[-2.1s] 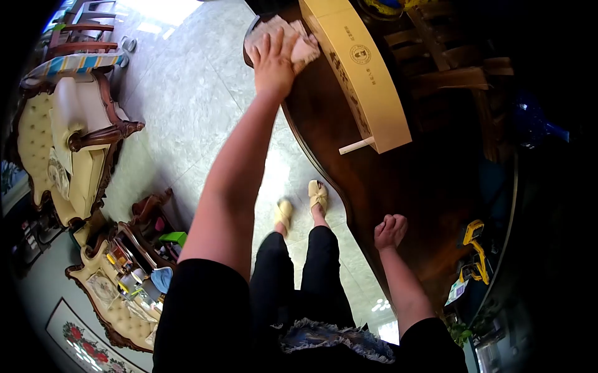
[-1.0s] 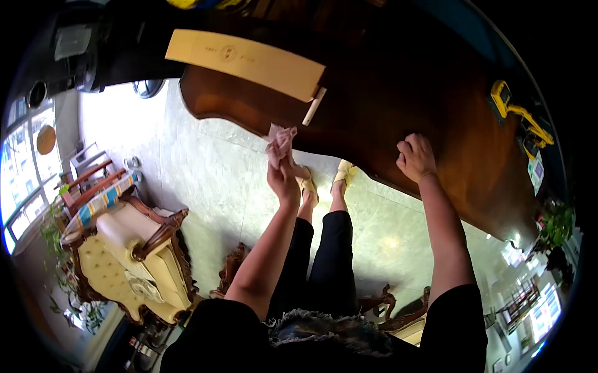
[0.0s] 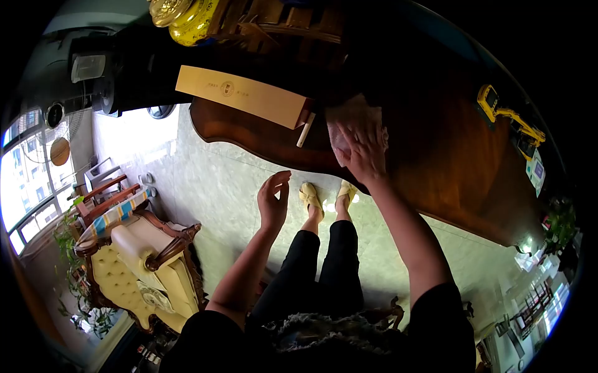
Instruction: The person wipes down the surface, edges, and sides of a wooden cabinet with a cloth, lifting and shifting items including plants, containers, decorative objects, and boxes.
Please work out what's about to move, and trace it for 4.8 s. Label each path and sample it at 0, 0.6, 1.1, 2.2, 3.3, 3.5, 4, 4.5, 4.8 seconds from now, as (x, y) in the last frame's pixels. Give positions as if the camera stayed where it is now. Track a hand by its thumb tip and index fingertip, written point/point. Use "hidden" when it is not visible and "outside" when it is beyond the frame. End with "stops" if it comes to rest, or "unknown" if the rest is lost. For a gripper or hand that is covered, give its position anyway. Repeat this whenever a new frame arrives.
pink cleaning cloth: (355, 129) (423, 151) (334, 129) (382, 119) (364, 122) stops
long yellow box: (243, 95) (243, 95) (243, 95) (243, 95) (254, 128) (320, 152) (472, 175) (464, 168) (463, 168)
small cream stick: (306, 130) (309, 126) (298, 174) (206, 140) (224, 234) (230, 231) (253, 217) (259, 214) (256, 210)
left hand: (285, 183)/(289, 174) (310, 138)/(298, 130) (295, 184)/(291, 179) (215, 128)/(231, 131) (223, 228)/(234, 230) (230, 225)/(241, 227) (256, 215)/(264, 219) (264, 210)/(272, 215) (260, 207)/(270, 211)
right hand: (350, 146)/(350, 122) (409, 151)/(424, 135) (313, 140)/(318, 121) (363, 118)/(378, 96) (287, 162)/(284, 110) (355, 203)/(367, 151) (457, 218)/(486, 206) (456, 207)/(484, 192) (457, 202)/(487, 187)

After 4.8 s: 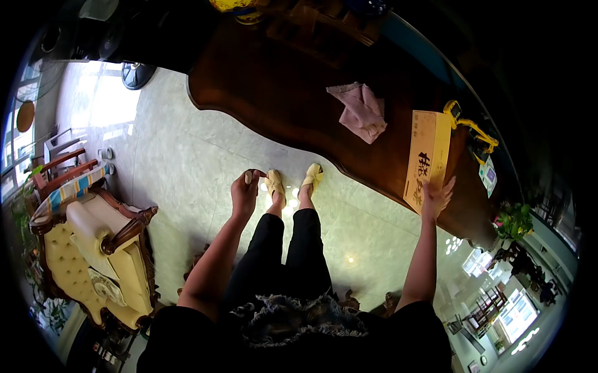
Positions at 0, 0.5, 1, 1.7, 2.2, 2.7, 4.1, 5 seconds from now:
pink cleaning cloth: (361, 111) (356, 105) (246, 69) (205, 90) (332, 146) (392, 132) stops
small cream stick: (249, 176) (239, 190) (227, 204) (224, 193) (252, 158) (247, 72) hidden hidden
left hand: (257, 171)/(263, 178) (242, 182)/(248, 188) (224, 195)/(230, 197) (221, 184)/(229, 186) (257, 150)/(260, 155) (247, 77)/(243, 74) outside outside
right hand: (424, 182)/(449, 173) (345, 116)/(346, 97) (235, 84)/(230, 66) (202, 113)/(195, 111) (326, 164)/(315, 155) (378, 137)/(392, 122) stops

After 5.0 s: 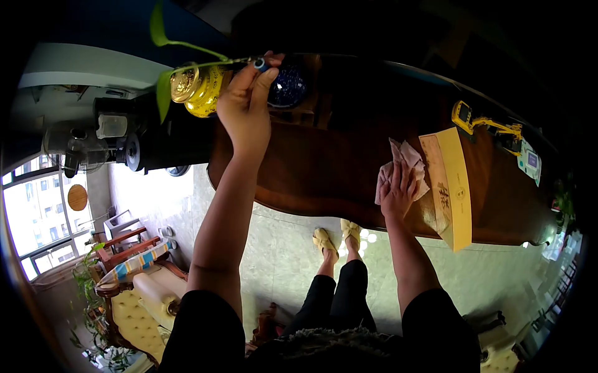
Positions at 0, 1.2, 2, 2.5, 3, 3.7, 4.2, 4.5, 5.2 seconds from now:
blue vase with plant cutting: (283, 85) (328, 200) (327, 198) (324, 194) stops
slatted wooden plant stand: (301, 101) (301, 101) (301, 101) (301, 101) (301, 101) (301, 101) (280, 101) (281, 105) (231, 144)
left hand: (274, 71)/(276, 62) (326, 202)/(329, 197) (328, 201)/(330, 192) (282, 228)/(273, 208) (255, 220)/(251, 208) (237, 266)/(240, 259) (234, 223)/(233, 213) (237, 149)/(241, 144) (230, 162)/(222, 156)
right hand: (389, 183)/(397, 163) (388, 181)/(396, 162) (388, 182)/(396, 162) (388, 182)/(396, 162) (355, 136)/(365, 116) (284, 101)/(286, 84) (293, 114)/(293, 93) (291, 118)/(287, 102) (214, 171)/(221, 147)

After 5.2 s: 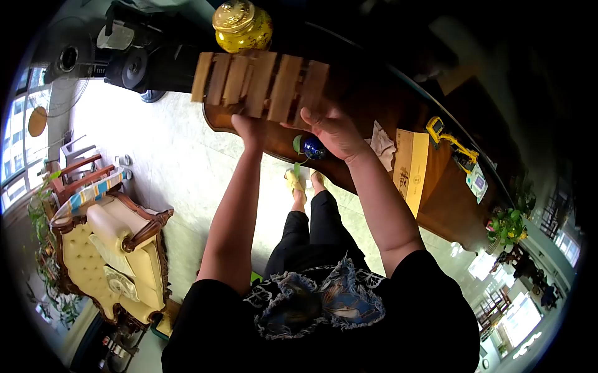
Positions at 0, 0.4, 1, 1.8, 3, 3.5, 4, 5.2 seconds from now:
pink cleaning cloth: (381, 147) (381, 147) (381, 147) (381, 147) (306, 51) (316, 93) (341, 91) (371, 126)
slatted wooden plant stand: (262, 86) (196, 118) (188, 174) (196, 170) (196, 176) (201, 164) (205, 160) (307, 97)
thin black pen: hidden hidden (363, 100) (389, 181) hidden hidden hidden (387, 180)
left hand: (263, 101)/(255, 94) (205, 129)/(194, 120) (196, 177)/(192, 172) (203, 173)/(199, 168) (205, 181)/(198, 176) (228, 180)/(205, 161) (224, 168)/(206, 152) (298, 103)/(292, 85)
right hand: (304, 111)/(293, 92) (337, 106)/(337, 105) (357, 107)/(360, 111) (388, 187)/(391, 188) (287, 61)/(290, 42) (309, 108)/(301, 92) (323, 93)/(333, 79) (350, 134)/(357, 116)

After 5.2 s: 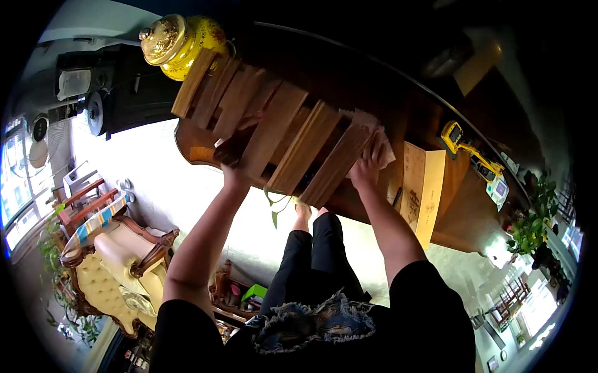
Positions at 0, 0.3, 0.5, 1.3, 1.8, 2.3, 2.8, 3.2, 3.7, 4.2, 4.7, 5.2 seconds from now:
pink cleaning cloth: (372, 142) (365, 165) (363, 163) stops
blue vase with plant cutting: (301, 178) (301, 178) (301, 178) (301, 178) (301, 178) (301, 178) (303, 180) (297, 180) (205, 128) (241, 65) (254, 66) (258, 66)
slatted wooden plant stand: (273, 129) (302, 95) (310, 85) (298, 81) (297, 82) (307, 86) stops
left hand: (258, 142)/(249, 115) (285, 122)/(283, 103) (296, 114)/(290, 107) (291, 110)/(280, 110) (285, 109)/(277, 103) (253, 153)/(253, 144) (307, 194)/(307, 165) (304, 188)/(300, 164) (227, 140)/(201, 107) (256, 86)/(237, 44) (271, 88)/(252, 44) (272, 90)/(254, 41)
right hand: (345, 154)/(352, 132) (343, 171)/(349, 151) stops

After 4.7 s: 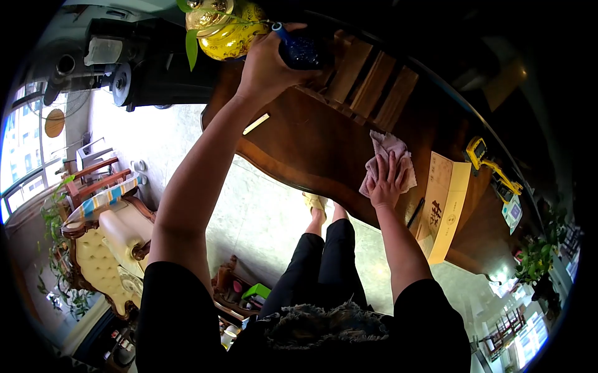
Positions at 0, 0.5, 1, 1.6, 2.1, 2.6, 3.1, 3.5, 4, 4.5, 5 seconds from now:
pink cleaning cloth: (389, 165) (388, 165) (387, 166) (385, 166) (342, 156) (237, 96) (218, 117) (248, 145) (346, 173) stops
small cream stick: (256, 124) (256, 124) (256, 124) (256, 124) (256, 118) (197, 148) (185, 157) (205, 148) hidden hidden hidden
left hand: (318, 74)/(304, 28) (319, 77)/(306, 26) (299, 84)/(294, 33) (253, 139)/(243, 118) (255, 126)/(252, 114) (202, 159)/(198, 149) (188, 170)/(184, 160) (206, 160)/(206, 149) (283, 94)/(283, 88) (319, 85)/(316, 76) (266, 110)/(267, 97)

